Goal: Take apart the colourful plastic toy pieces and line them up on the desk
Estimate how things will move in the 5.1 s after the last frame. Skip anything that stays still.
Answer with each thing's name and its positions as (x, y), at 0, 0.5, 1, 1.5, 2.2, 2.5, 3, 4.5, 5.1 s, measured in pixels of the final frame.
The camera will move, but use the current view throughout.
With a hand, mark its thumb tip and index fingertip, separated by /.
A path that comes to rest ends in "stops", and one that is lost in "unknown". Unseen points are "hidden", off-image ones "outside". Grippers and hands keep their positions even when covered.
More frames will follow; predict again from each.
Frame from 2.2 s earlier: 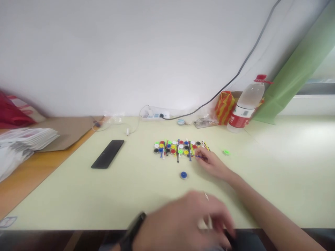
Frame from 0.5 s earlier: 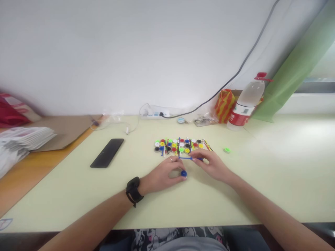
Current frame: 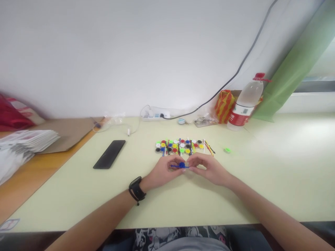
blue plastic stick: (179, 167) (180, 167) (180, 165) (180, 167) (185, 166) (184, 163) (185, 164) stops
left hand: (187, 171)/(187, 165) (187, 169)/(189, 166) (185, 169)/(187, 165) (185, 169)/(188, 166) (183, 166)/(184, 160) (183, 164)/(182, 159) (183, 165)/(182, 161) (184, 164)/(183, 160) (185, 167)/(184, 163)
right hand: (189, 169)/(188, 166) (190, 167)/(189, 168) (191, 167)/(191, 171) (191, 168)/(191, 171) (194, 161)/(189, 151) (192, 164)/(190, 143) (191, 166)/(199, 172) (193, 158)/(206, 170) (189, 167)/(189, 169)

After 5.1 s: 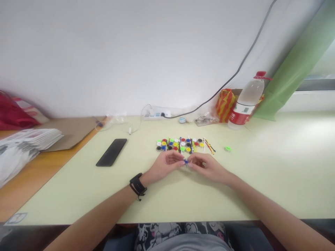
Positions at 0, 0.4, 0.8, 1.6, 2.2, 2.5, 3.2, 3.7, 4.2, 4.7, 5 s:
blue plastic stick: (186, 163) (189, 166) (216, 143) (217, 142) hidden hidden hidden hidden hidden (225, 147) (225, 147)
blue plastic disc: (186, 162) (188, 165) (216, 143) hidden hidden hidden hidden hidden hidden (223, 147) (223, 147)
yellow plastic stick: (210, 146) (210, 146) (210, 146) (210, 146) hidden hidden hidden (209, 147) (208, 148) (205, 156) (187, 168)
yellow plastic disc: (202, 145) (202, 145) (202, 145) (202, 145) (202, 145) (202, 145) (202, 145) (202, 145) (203, 145) (199, 158) (183, 169)
left hand: (185, 165)/(184, 160) (187, 172)/(186, 163) (185, 165)/(186, 164) (185, 165)/(184, 166) (185, 166)/(184, 167) (185, 166)/(184, 167) (185, 166)/(184, 167) (185, 166)/(184, 167) (185, 166)/(184, 167) (185, 169)/(185, 159) (187, 174)/(185, 171)
right hand: (189, 165)/(189, 167) (188, 166)/(194, 172) (213, 144)/(219, 150) (211, 150)/(213, 153) (215, 149)/(214, 151) (218, 143)/(212, 141) (212, 141)/(206, 141) (211, 147)/(206, 145) (212, 147)/(209, 149) (209, 157)/(206, 159) (198, 167)/(193, 170)

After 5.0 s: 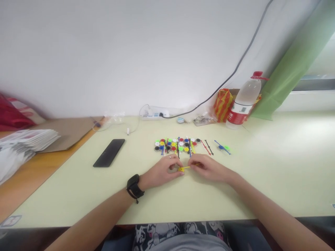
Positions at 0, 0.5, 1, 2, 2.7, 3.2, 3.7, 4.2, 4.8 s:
yellow plastic stick: (185, 168) (178, 168) (180, 165) (184, 166) (184, 165) (184, 165) (185, 169) (183, 160) (185, 167)
yellow plastic disc: (181, 169) (180, 166) (182, 164) (182, 162) (182, 160) (183, 162) (184, 166) (181, 158) (184, 162)
left hand: (185, 174)/(184, 171) (186, 171)/(186, 168) (185, 168)/(186, 164) (183, 166)/(181, 161) (182, 164)/(179, 160) (183, 166)/(181, 161) (185, 172)/(184, 164) (181, 163)/(179, 158) (183, 166)/(182, 160)
right hand: (196, 167)/(191, 171) (187, 169)/(186, 171) (187, 167)/(187, 164) (192, 158)/(189, 146) (193, 162)/(200, 172) (187, 166)/(192, 172) (186, 166)/(189, 171) (190, 162)/(188, 160) (187, 166)/(190, 170)

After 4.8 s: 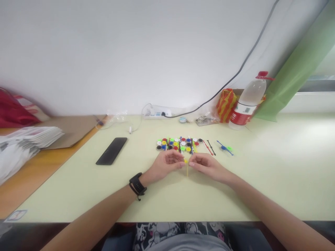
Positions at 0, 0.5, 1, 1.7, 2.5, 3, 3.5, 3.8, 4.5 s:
yellow plastic stick: (187, 167) (187, 167) (185, 160) (187, 167) (185, 161) (187, 167) (184, 164) (184, 163) (183, 161)
right hand: (189, 165)/(192, 169) (190, 166)/(191, 166) (192, 163)/(193, 164) (189, 165)/(190, 169) (195, 156)/(204, 169) (188, 166)/(191, 170) (192, 163)/(192, 142) (191, 163)/(198, 173) (191, 162)/(202, 171)

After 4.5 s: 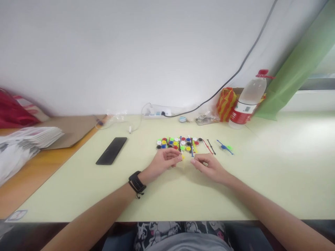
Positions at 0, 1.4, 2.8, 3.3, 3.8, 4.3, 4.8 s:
right hand: (191, 161)/(202, 170) (191, 162)/(198, 168) (190, 164)/(202, 171) (188, 168)/(189, 168) (191, 165)/(187, 156) (190, 165)/(195, 170) (189, 168)/(187, 166)

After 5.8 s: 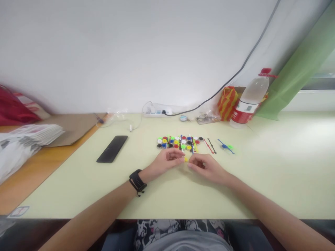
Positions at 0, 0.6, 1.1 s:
right hand: (188, 165)/(193, 170) (193, 161)/(189, 150) (189, 163)/(194, 168)

